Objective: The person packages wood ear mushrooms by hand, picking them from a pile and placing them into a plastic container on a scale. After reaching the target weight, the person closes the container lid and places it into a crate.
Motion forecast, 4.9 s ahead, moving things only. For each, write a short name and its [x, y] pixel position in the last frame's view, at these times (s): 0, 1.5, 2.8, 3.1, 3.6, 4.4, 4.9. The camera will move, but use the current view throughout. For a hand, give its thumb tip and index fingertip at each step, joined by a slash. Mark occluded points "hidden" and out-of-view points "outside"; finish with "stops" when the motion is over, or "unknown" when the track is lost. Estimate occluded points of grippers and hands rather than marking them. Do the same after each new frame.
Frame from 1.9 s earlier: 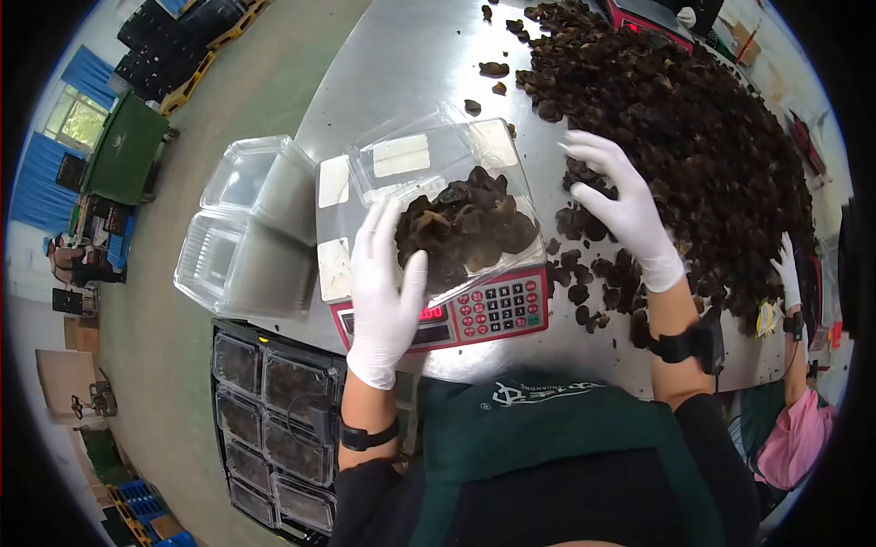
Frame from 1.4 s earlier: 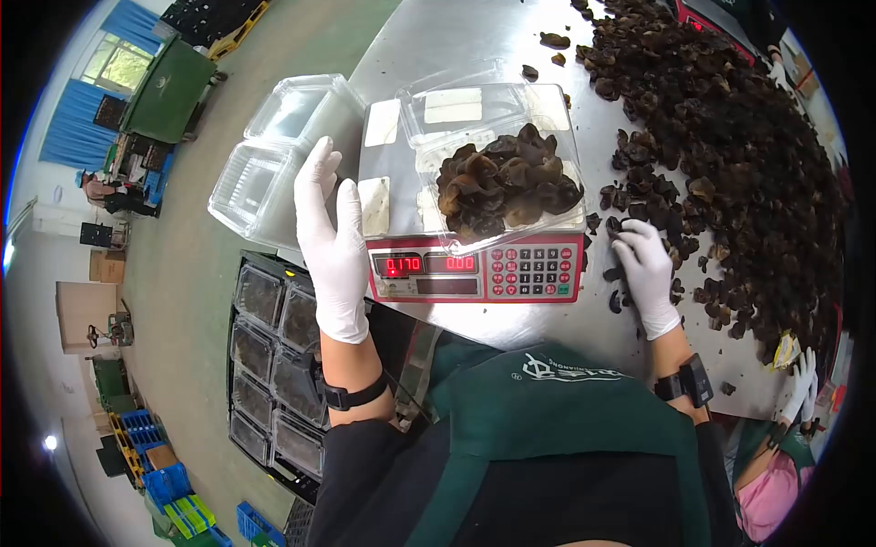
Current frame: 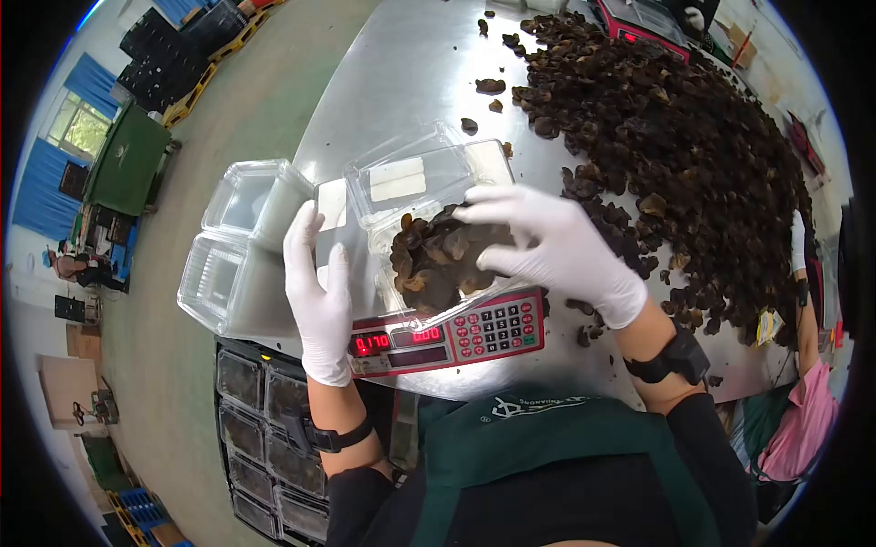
clear plastic clamshell container: [433, 235] [454, 234] [507, 304] [516, 360] outside [313, 538] [313, 538]
left hand: [335, 246]/[310, 206] [349, 184]/[321, 163] [452, 413]/[407, 349] [382, 484]/[356, 416] outside outside outside/[385, 537]
right hand: [493, 246]/[474, 217] [617, 199]/[589, 207] [593, 334]/[577, 260] [582, 372]/[538, 301] [460, 390]/[426, 371] [402, 385]/[388, 360] [376, 379]/[372, 361]

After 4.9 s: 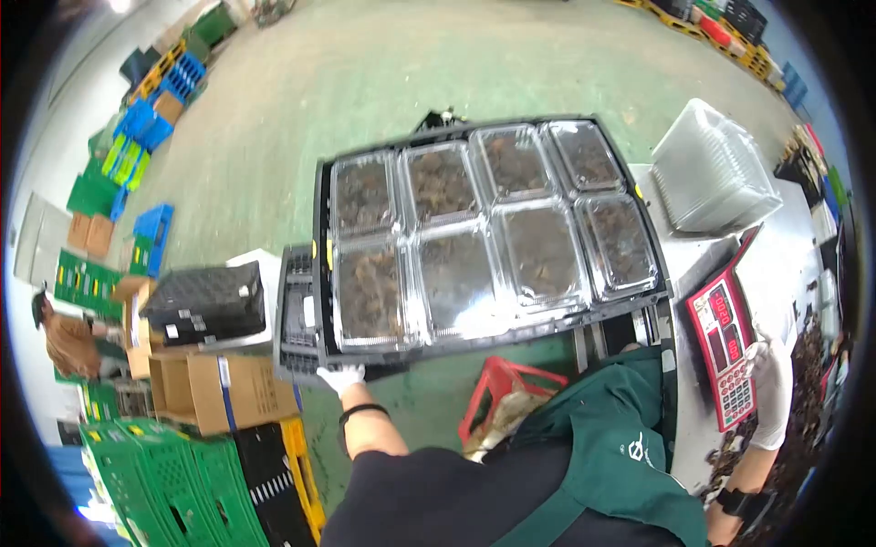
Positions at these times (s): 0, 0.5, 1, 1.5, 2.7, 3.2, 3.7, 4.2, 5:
black plastic crate: [301, 317] [291, 329] [228, 421] [645, 402] [646, 251] [638, 279] [680, 293] stops
clear plastic clamshell container: hidden hidden hidden hidden hidden hidden hidden [723, 152] [800, 293]
left hand: [315, 367]/[332, 355] [258, 330]/[248, 334] [106, 356]/[101, 353] unknown
right hand: [773, 342]/[758, 328] [774, 348]/[760, 333] [770, 351]/[757, 333] [778, 398]/[766, 382] [740, 418]/[738, 399] [745, 429]/[741, 416] [748, 440]/[745, 427] [715, 512]/[718, 499] [711, 509]/[734, 507]

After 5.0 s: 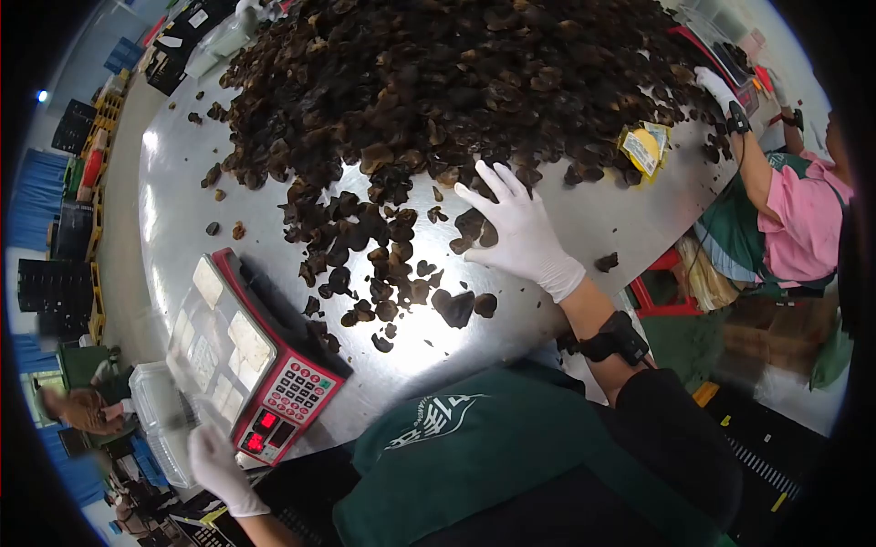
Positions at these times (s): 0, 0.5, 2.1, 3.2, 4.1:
clear plastic clamshell container: [171, 414] [209, 366] [209, 366] [168, 390] [187, 419]
handful of wood ear mushrooms: hidden hidden [288, 313] [160, 450] [220, 391]
left hand: [203, 428]/[202, 432] [364, 185]/[350, 147] [302, 324]/[254, 281] [135, 472]/[128, 461] [194, 417]/[177, 404]
right hand: [473, 250]/[463, 186] [469, 225]/[474, 206] [389, 204]/[396, 194] [187, 350]/[198, 335] [211, 376]/[199, 358]

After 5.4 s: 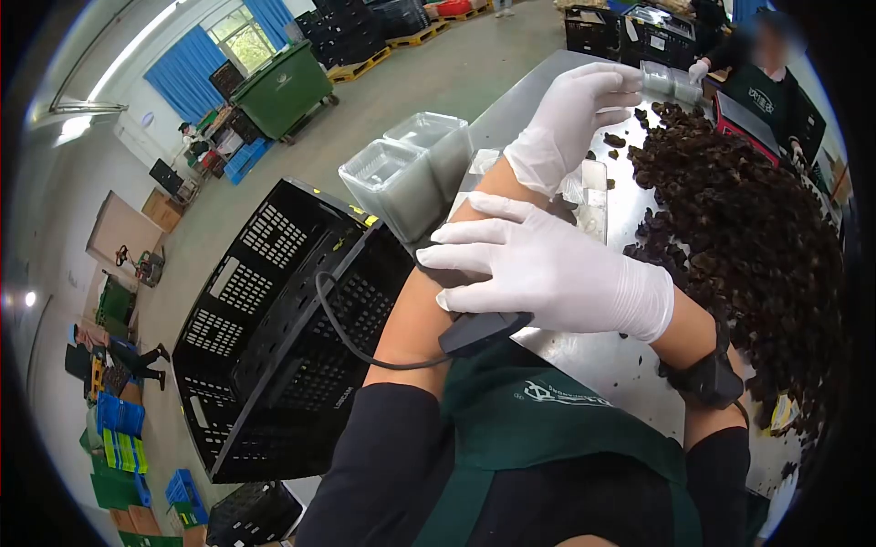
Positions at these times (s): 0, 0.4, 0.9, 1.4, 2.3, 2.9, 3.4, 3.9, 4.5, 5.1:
left hand: [617, 80]/[637, 82] [618, 77]/[618, 77] [635, 351]/[641, 359] [704, 339]/[703, 341] [702, 372]/[699, 378] [689, 419]/[691, 419] unknown
right hand: [500, 305]/[459, 296] [492, 283]/[453, 259] [728, 336]/[739, 317] [620, 363]/[627, 298] [599, 348]/[609, 306] [583, 308]/[574, 289] [653, 212]/[597, 194] [604, 221]/[569, 232] [637, 255]/[595, 258] [567, 307]/[543, 303]

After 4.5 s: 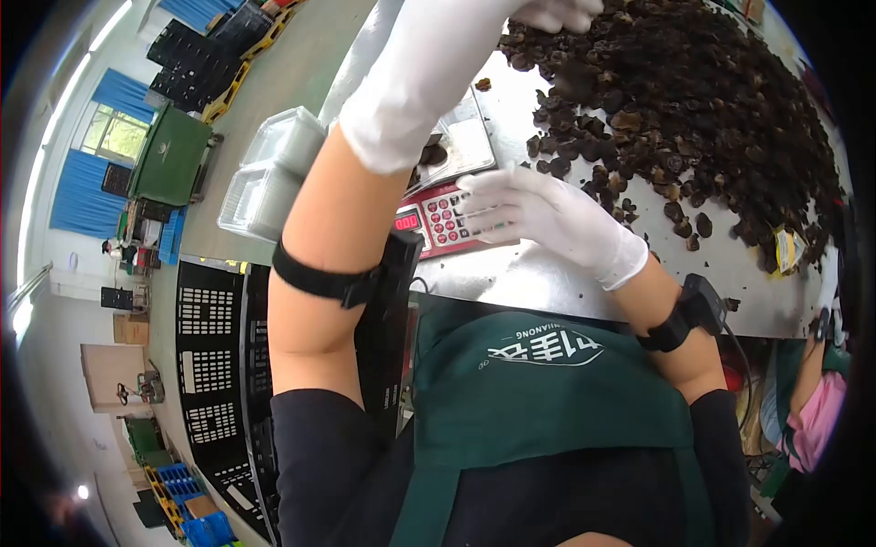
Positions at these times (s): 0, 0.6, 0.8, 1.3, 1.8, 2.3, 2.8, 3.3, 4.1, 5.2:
handful of wood ear mushrooms: hidden hidden hidden hidden hidden hidden [657, 76] [600, 116] [593, 164] [598, 187]
left hand: outside [565, 48]/[575, 41] [580, 93]/[594, 88] [602, 72]/[618, 71] [624, 186]/[625, 153] [661, 64]/[657, 26] [663, 94]/[664, 86] [590, 99]/[604, 97] [581, 140]/[595, 150] [588, 137]/[611, 167]
right hand: [513, 163]/[467, 188] [459, 261]/[434, 266] [462, 261]/[437, 270] [515, 272]/[503, 280] [646, 159]/[653, 109] [665, 169]/[670, 165] [648, 172]/[659, 173] [687, 156]/[686, 163] [593, 161]/[612, 155] [677, 147]/[657, 136]

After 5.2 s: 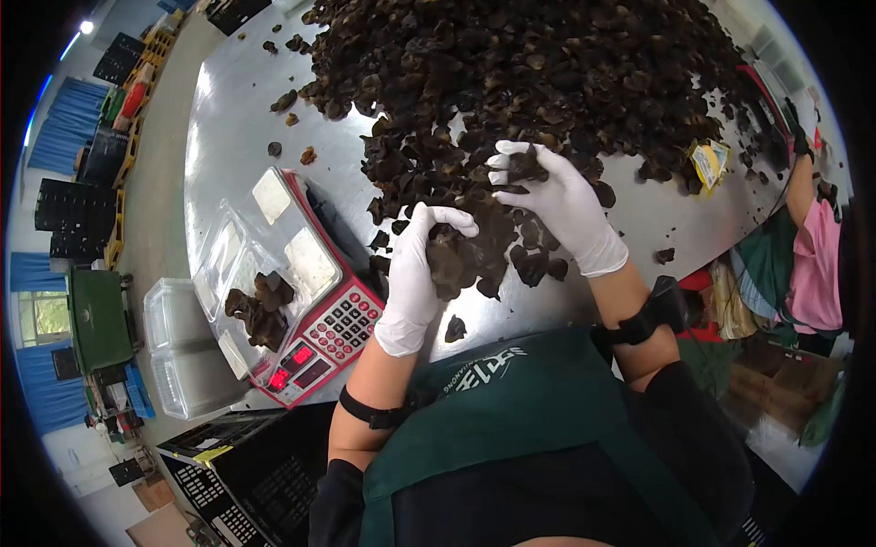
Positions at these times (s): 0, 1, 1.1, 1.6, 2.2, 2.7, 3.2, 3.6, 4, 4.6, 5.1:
handful of wood ear mushrooms: [454, 256] [466, 266] [464, 259] [444, 234] hidden hidden hidden hidden hidden hidden hidden
wood ear mushroom piece: [524, 167] [485, 250] [516, 226] [535, 165] [555, 82] hidden hidden hidden hidden [721, 14] outside
left hand: [419, 203]/[462, 220] [442, 191]/[493, 206] [448, 199]/[486, 210] [438, 235]/[458, 198] [618, 302]/[620, 267] [675, 259]/[680, 247] [694, 241]/[669, 181] [685, 288]/[746, 272] [681, 293]/[754, 272] [673, 275]/[653, 185] [649, 361]/[668, 269]
right hand: [536, 150]/[505, 147] [472, 251]/[470, 236] [492, 221]/[493, 210] [637, 241]/[638, 234] [561, 38]/[528, 37] [501, 77]/[512, 80] [581, 22]/[571, 36] [488, 32]/[486, 54] [504, 193]/[516, 195] unknown

